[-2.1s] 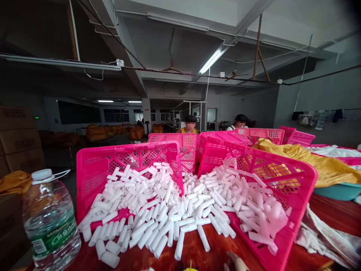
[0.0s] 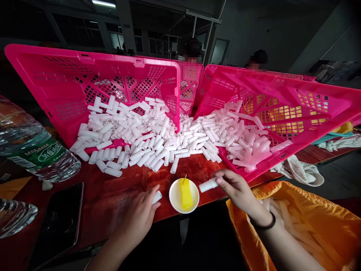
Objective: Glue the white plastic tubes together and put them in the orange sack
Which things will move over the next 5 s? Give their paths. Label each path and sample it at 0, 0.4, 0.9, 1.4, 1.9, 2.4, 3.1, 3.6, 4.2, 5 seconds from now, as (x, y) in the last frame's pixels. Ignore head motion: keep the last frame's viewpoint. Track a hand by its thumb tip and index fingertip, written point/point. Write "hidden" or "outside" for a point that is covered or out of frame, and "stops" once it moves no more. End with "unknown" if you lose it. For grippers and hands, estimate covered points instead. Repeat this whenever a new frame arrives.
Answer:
white plastic tube: (156, 197) (169, 200) (174, 197) (174, 198) (173, 198) (171, 196) (173, 196) stops
white plastic tube: (209, 184) (203, 174) (190, 176) (191, 176) (191, 176) (204, 177) (195, 187) (193, 191) (192, 196) (192, 201)
left hand: (155, 203)/(160, 189) (185, 223)/(173, 192) (184, 214)/(177, 185) (184, 214)/(177, 191) (182, 214)/(176, 187) (177, 211)/(175, 187) (183, 214)/(178, 186) (183, 214)/(179, 187) stops
right hand: (215, 179)/(213, 178) (206, 178)/(206, 174) (195, 177)/(190, 173) (196, 178)/(191, 173) (196, 177)/(191, 171) (210, 180)/(206, 169) (202, 193)/(195, 181) (198, 195)/(192, 188) (200, 197)/(194, 193) (200, 203)/(195, 197)

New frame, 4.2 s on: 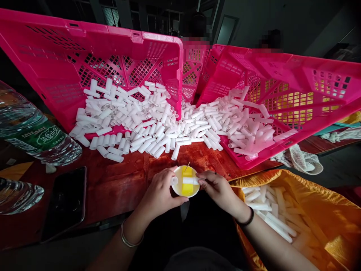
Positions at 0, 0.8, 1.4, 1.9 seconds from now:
white plastic tube: (174, 181) (175, 181) (173, 180) (178, 174)
white plastic tube: (192, 181) (192, 186) (191, 188) (199, 175)
left hand: (184, 198)/(180, 173) (184, 199)/(179, 174) (184, 199)/(177, 174) (179, 179)/(180, 169)
right hand: (200, 182)/(194, 178) (199, 187)/(195, 182) (202, 194)/(195, 194) (207, 175)/(203, 172)

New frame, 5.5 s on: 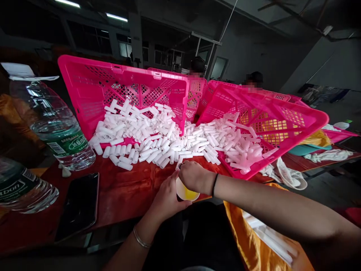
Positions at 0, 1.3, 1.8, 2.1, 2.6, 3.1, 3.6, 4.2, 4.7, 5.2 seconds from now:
yellow sponge: (190, 193) (189, 185) (190, 185) (190, 186) (190, 186) (190, 187) (190, 188) (190, 187) (190, 187) (191, 190)
thin wooden stick: hidden (192, 176) (202, 175) (203, 189) (200, 183) (198, 174) (192, 175) (190, 176) (190, 176) (189, 173)
white plastic tube: hidden hidden hidden hidden hidden hidden hidden (167, 160) (165, 179) (179, 187)
white plastic tube: (179, 163) (179, 163) (179, 163) (179, 163) (179, 163) (179, 163) (179, 163) (179, 163) (212, 176) (194, 181)
left hand: (188, 202)/(180, 171) (186, 203)/(179, 172) (186, 202)/(180, 172) (186, 203)/(180, 171) (186, 205)/(180, 171) (187, 205)/(181, 171) (187, 206)/(181, 172) (165, 162)/(166, 162) (163, 179)/(168, 179) (190, 211)/(183, 181)
right hand: (182, 177)/(182, 178) (196, 174)/(195, 177) (209, 173)/(208, 176) (211, 189)/(207, 192) (208, 181)/(205, 185) (207, 172)/(203, 176) (201, 171)/(199, 176) (192, 157)/(185, 159) (214, 175)/(216, 173) (202, 184)/(195, 180)

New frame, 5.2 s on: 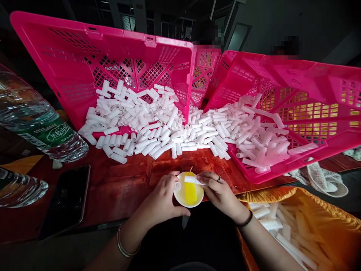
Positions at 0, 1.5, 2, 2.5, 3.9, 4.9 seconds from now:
left hand: (188, 214)/(181, 180) (185, 209)/(181, 180) (185, 207)/(181, 178) (184, 208)/(181, 179) (173, 203)/(171, 178) (157, 167)/(158, 164)
right hand: (204, 186)/(196, 181) (203, 185)/(195, 179) (203, 185)/(197, 181) (203, 185)/(199, 172) unknown

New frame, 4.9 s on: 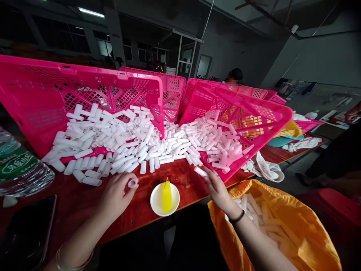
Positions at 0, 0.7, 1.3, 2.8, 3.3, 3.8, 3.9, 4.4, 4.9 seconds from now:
white plastic tube: (133, 183) (149, 200) (154, 201) (159, 199) (190, 233) hidden hidden hidden hidden
white plastic tube: (201, 172) (171, 194) (171, 195) (183, 195) (201, 228) hidden hidden hidden hidden
white plastic tube: hidden hidden hidden hidden hidden hidden (141, 155) (133, 203) (154, 197)
white plastic tube: hidden hidden hidden hidden hidden hidden hidden (179, 185) (172, 195)
left hand: (134, 184)/(136, 181) (162, 226)/(155, 194) (163, 224)/(159, 199) (158, 203)/(160, 196) (197, 240)/(195, 248) (139, 169)/(139, 165) (142, 168)/(142, 164) (135, 205)/(139, 199) (166, 220)/(158, 191)
right hand: (204, 177)/(200, 166) (177, 196)/(170, 192) (178, 196)/(172, 191) (190, 200)/(188, 192) (198, 219)/(198, 232) (199, 181)/(197, 179) (180, 165)/(175, 168) (186, 185)/(179, 178) (179, 197)/(172, 190)

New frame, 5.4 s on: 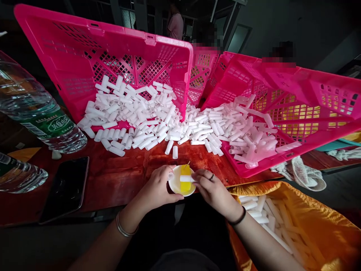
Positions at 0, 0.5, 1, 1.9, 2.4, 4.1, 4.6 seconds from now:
white plastic tube: (170, 176) (171, 178) (171, 176) (170, 181) (173, 176) (267, 230) hidden
white plastic tube: (189, 179) (191, 180) (196, 175) (200, 177) (190, 182) (286, 232) hidden
left hand: (179, 198)/(176, 173) (180, 198)/(176, 175) (170, 179)/(174, 174) (173, 185)/(172, 179) (182, 201)/(178, 167) (151, 159)/(156, 152) (147, 145)/(146, 144)
right hand: (196, 183)/(189, 178) (196, 184)/(194, 179) (201, 182)/(201, 176) (207, 177)/(205, 183) (197, 186)/(192, 182) (254, 191)/(257, 181) (166, 144)/(161, 144)

